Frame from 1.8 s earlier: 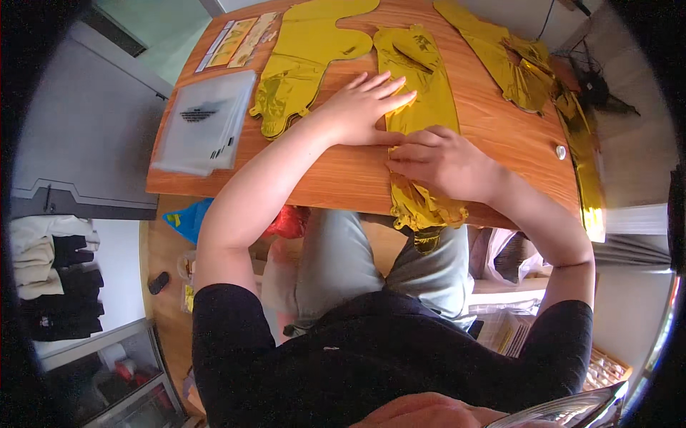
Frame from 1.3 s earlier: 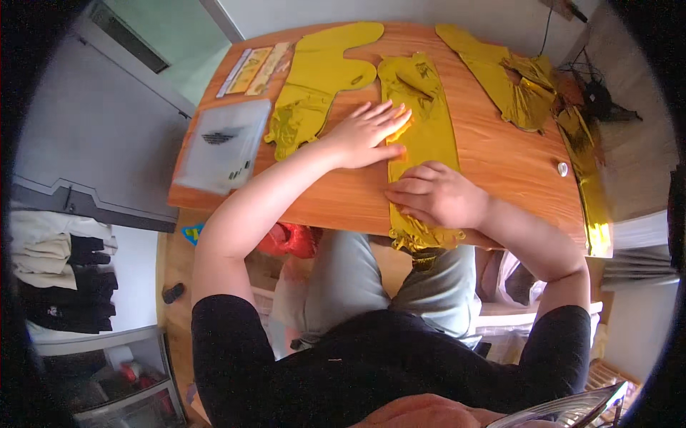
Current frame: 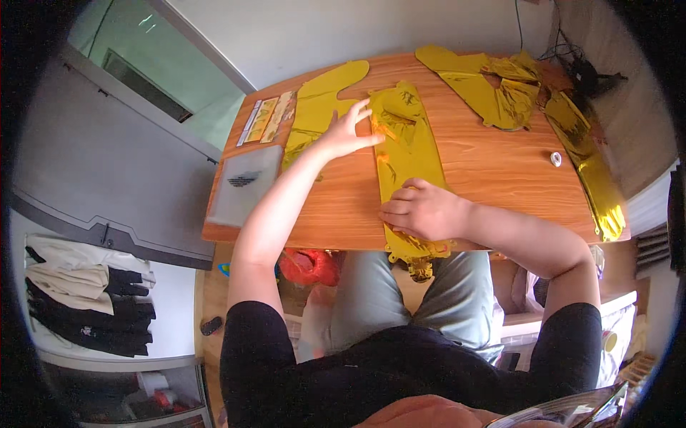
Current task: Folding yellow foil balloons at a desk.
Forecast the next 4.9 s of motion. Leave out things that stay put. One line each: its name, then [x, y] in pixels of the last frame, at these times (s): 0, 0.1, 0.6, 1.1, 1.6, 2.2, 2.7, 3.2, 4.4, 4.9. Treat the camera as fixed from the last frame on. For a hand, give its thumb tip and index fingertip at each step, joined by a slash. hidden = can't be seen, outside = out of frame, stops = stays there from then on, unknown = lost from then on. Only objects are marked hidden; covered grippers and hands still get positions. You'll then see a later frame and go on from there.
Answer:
yellow foil balloon with red sticker: [408, 163] [413, 164] [419, 168] [420, 176] [423, 182] stops
left hand: [384, 141]/[370, 102] [388, 139]/[381, 107] [403, 183]/[417, 153] [414, 194]/[419, 151] [417, 206]/[428, 164] unknown
right hand: [401, 231]/[386, 216] [402, 231]/[387, 216] [402, 237]/[388, 215] [443, 155]/[439, 153] [449, 171]/[448, 156] [465, 192]/[463, 166] [467, 215]/[453, 208] [431, 226]/[420, 209] [442, 237]/[435, 175] [467, 200]/[451, 181]

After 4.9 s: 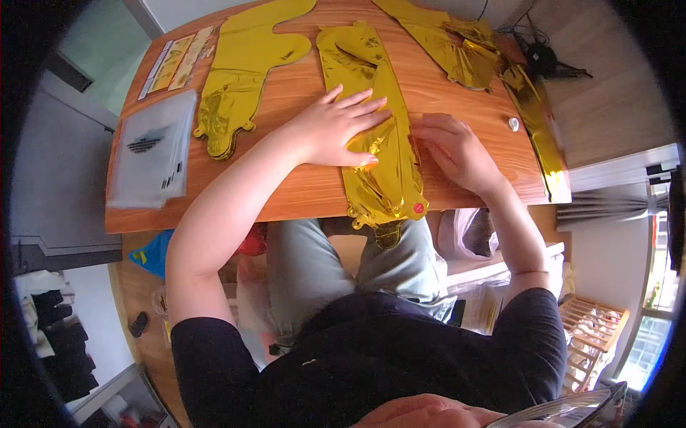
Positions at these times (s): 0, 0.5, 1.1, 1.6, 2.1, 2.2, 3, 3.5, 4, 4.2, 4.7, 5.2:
yellow foil balloon with red sticker: [375, 133] [372, 131] [377, 152] [378, 154] [375, 156] [375, 156] [376, 160] [376, 159] [380, 160] [380, 158] [381, 159] [382, 152]
right hand: [430, 153]/[414, 132] [430, 158]/[409, 142] [415, 218]/[405, 174] [413, 210]/[389, 187] [415, 215]/[395, 198] [415, 214]/[400, 195] [418, 213]/[410, 184] [417, 215]/[403, 189] [415, 221]/[398, 208] [415, 220]/[398, 205] [412, 219]/[394, 206] [416, 211]/[401, 197]

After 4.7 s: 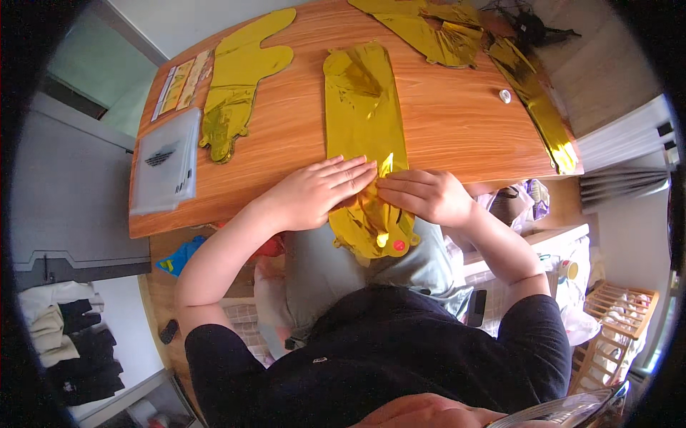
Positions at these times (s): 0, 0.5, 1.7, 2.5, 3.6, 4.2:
yellow foil balloon with red sticker: [367, 147] [367, 140] [362, 115] stops
left hand: [337, 200]/[374, 171] [343, 199]/[373, 172] [334, 170]/[333, 124] [373, 213]/[364, 175] [376, 211]/[370, 174] [376, 209]/[365, 163]
right hand: [405, 202]/[384, 190] [409, 194]/[390, 181] [379, 142]/[384, 146] [404, 165]/[407, 122] [411, 162]/[408, 156] [409, 191]/[404, 176]

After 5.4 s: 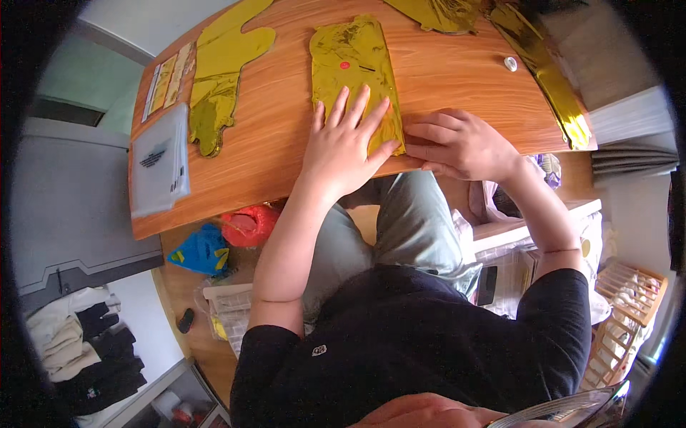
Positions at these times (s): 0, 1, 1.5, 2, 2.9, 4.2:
yellow foil balloon with red sticker: [356, 86] [361, 90] [376, 126] [369, 114] [376, 134] [379, 117]
left hand: [392, 143]/[384, 99] [380, 132]/[365, 81] [345, 203]/[346, 149] [344, 190]/[350, 133] [339, 181]/[357, 145] [344, 174]/[337, 153]
right hand: [428, 168]/[411, 147] [412, 174]/[408, 160] [434, 199]/[437, 195] [424, 173]/[413, 151] [430, 170]/[408, 138] [422, 152]/[423, 120]

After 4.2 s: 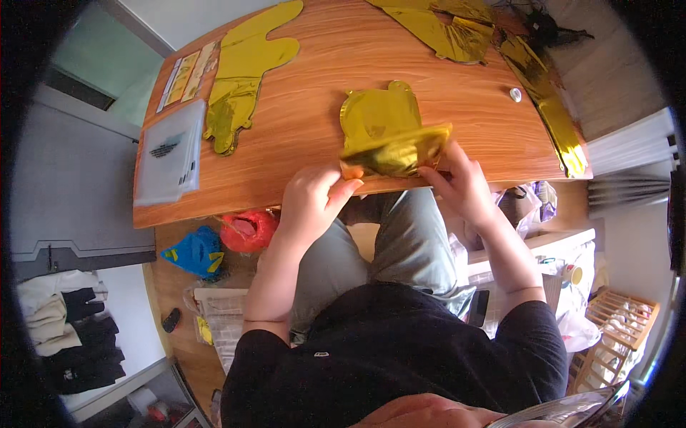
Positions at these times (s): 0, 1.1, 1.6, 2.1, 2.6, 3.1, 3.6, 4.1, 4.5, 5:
yellow foil balloon with red sticker: [388, 137] [385, 176] [385, 135] [384, 135] [389, 139] [384, 178] [383, 173] [384, 172] [380, 140] [380, 135]
left hand: [350, 188]/[345, 167] [356, 202]/[369, 185] [356, 162]/[332, 122] [350, 172]/[328, 120] [349, 180]/[328, 135] [343, 201]/[356, 190] [346, 204]/[356, 194] [351, 201]/[355, 192] [346, 182]/[330, 153] [343, 172]/[312, 131]
right hand: [425, 173]/[428, 143] [420, 201]/[404, 184] [418, 164]/[434, 121] [412, 166]/[414, 129] [418, 193]/[463, 133] [418, 203]/[411, 190] [428, 202]/[416, 187] [424, 201]/[414, 185] [418, 179]/[423, 142] [413, 167]/[423, 120]

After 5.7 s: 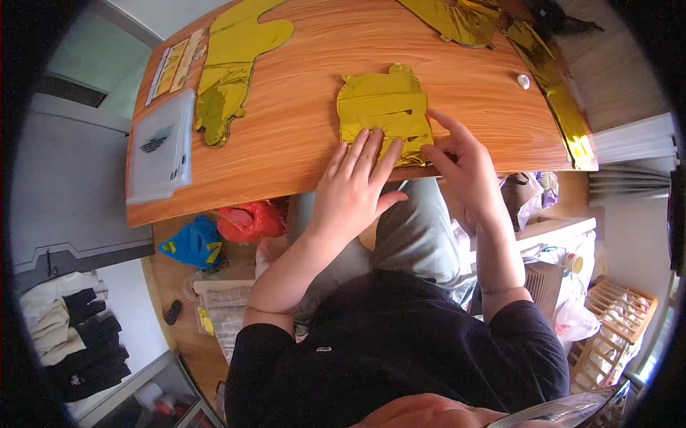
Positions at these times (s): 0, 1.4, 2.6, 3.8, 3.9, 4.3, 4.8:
yellow foil balloon with red sticker: [385, 116] [372, 118] [370, 121] [386, 123] [386, 122] [388, 123] [391, 158]
left hand: [400, 197]/[394, 141] [362, 206]/[358, 164] [348, 172]/[353, 95] [393, 173]/[401, 112] [394, 173]/[400, 107] [377, 166]/[382, 104] [376, 212]/[392, 166]
right hand: [429, 151]/[428, 121] [384, 137]/[385, 99] [380, 142]/[384, 98] [421, 171]/[401, 90] [422, 173]/[402, 86] [428, 177]/[406, 80] [427, 179]/[414, 143]

